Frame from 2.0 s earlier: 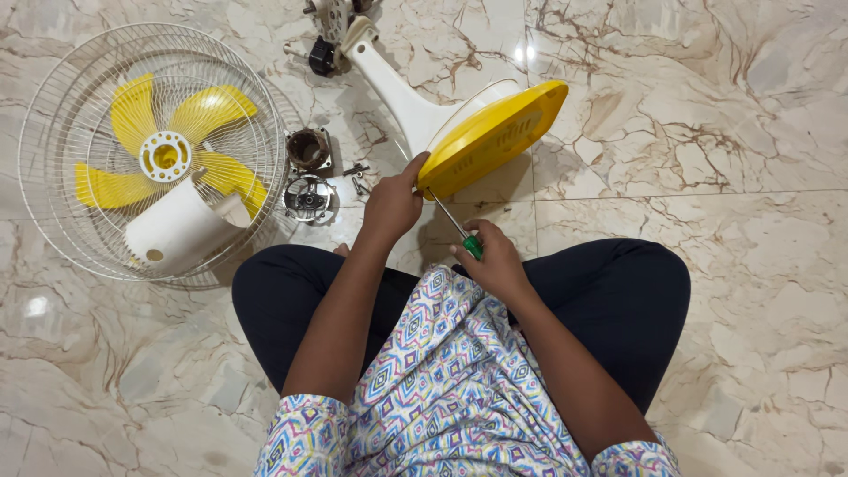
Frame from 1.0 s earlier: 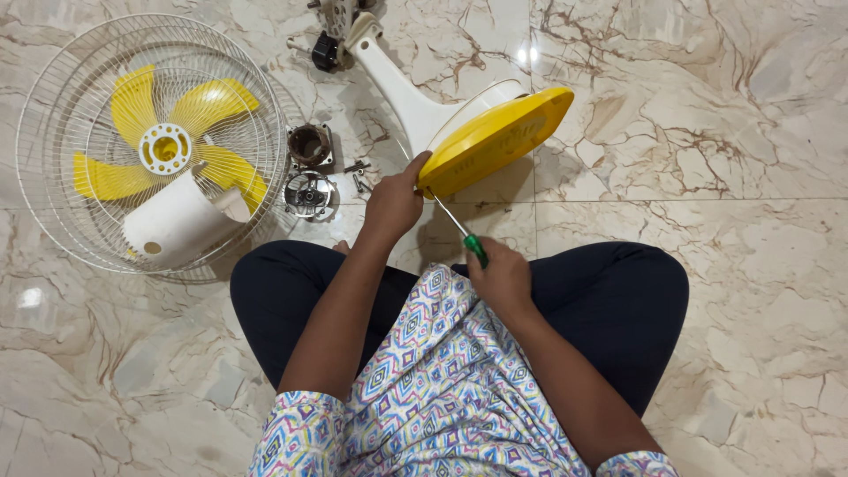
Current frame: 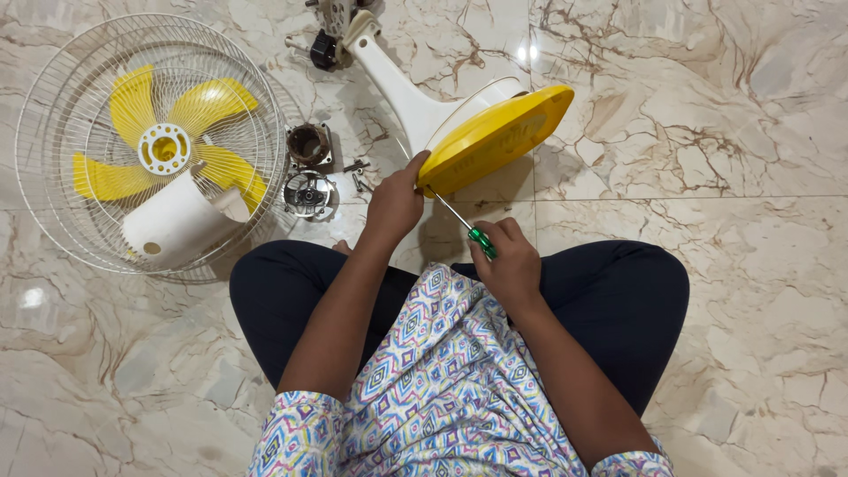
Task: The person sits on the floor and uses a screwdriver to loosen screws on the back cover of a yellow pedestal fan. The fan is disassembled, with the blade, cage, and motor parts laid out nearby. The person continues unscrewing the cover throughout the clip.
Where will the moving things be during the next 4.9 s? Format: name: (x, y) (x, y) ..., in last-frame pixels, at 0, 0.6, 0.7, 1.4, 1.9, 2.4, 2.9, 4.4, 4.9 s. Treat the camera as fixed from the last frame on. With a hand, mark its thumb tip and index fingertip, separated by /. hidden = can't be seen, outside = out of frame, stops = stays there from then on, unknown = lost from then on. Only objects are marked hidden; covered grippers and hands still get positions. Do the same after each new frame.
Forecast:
left hand: (416, 192)/(426, 151) (414, 191)/(425, 152) (415, 190)/(425, 151) (415, 191)/(424, 151) (417, 191)/(425, 151) (417, 191)/(425, 151) (414, 192)/(427, 149) (417, 192)/(426, 149) (463, 216)/(453, 218)
right hand: (471, 241)/(476, 226) (463, 238)/(467, 249) (461, 241)/(472, 246) (462, 241)/(457, 249) (459, 249)/(470, 231) (468, 236)/(464, 229) (452, 246)/(463, 228) (458, 247)/(469, 224) (465, 243)/(470, 218)

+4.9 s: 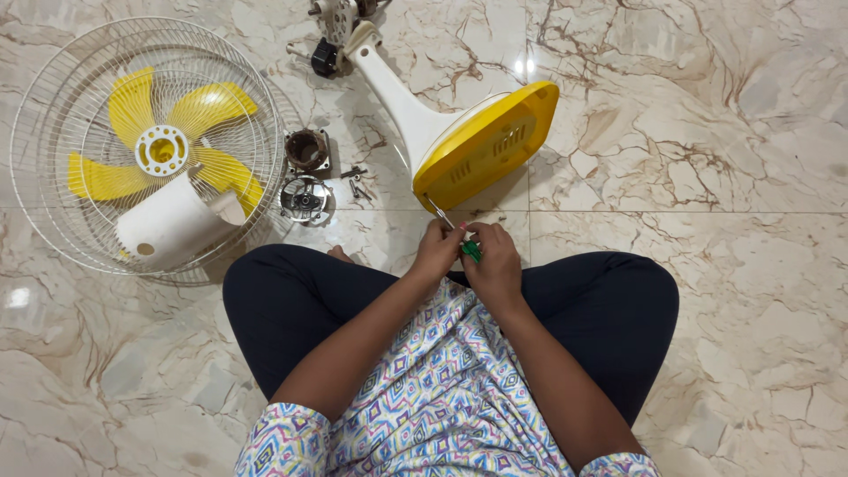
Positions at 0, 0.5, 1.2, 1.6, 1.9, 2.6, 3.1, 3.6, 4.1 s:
right hand: (463, 252)/(468, 228) (476, 258)/(475, 258) (481, 259)/(481, 254) (478, 260)/(484, 251) (480, 261)/(483, 252) (482, 258)/(491, 243) (481, 258)/(487, 244) (492, 251)/(479, 247) (485, 255)/(481, 245)

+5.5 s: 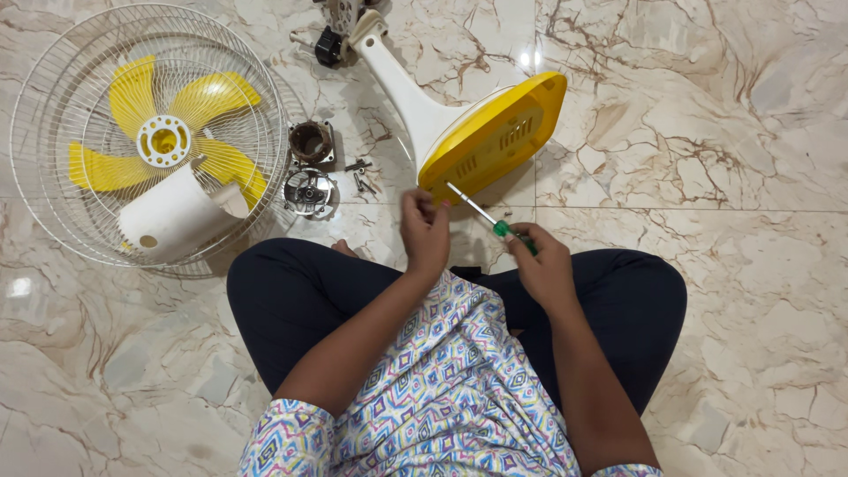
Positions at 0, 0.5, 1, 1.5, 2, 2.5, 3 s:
green-handled screwdriver: (493, 221) (539, 204) (532, 187) (587, 191) (576, 234) (603, 231) (667, 172)
yellow fan base cover: (494, 138) (503, 145) (505, 140) (557, 157) (559, 181) (577, 175) (734, 99)
left hand: (446, 204)/(432, 197) (439, 207)/(436, 176) (458, 203)/(450, 173) (483, 208)/(486, 174) (477, 214)/(486, 187) (445, 188)/(440, 156) (429, 184)/(414, 164)
right hand: (511, 238)/(511, 230) (523, 221)/(528, 227) (510, 200)/(516, 208) (580, 177)/(572, 184) (590, 186)/(577, 189) (622, 186)/(609, 182) (636, 164)/(677, 152)

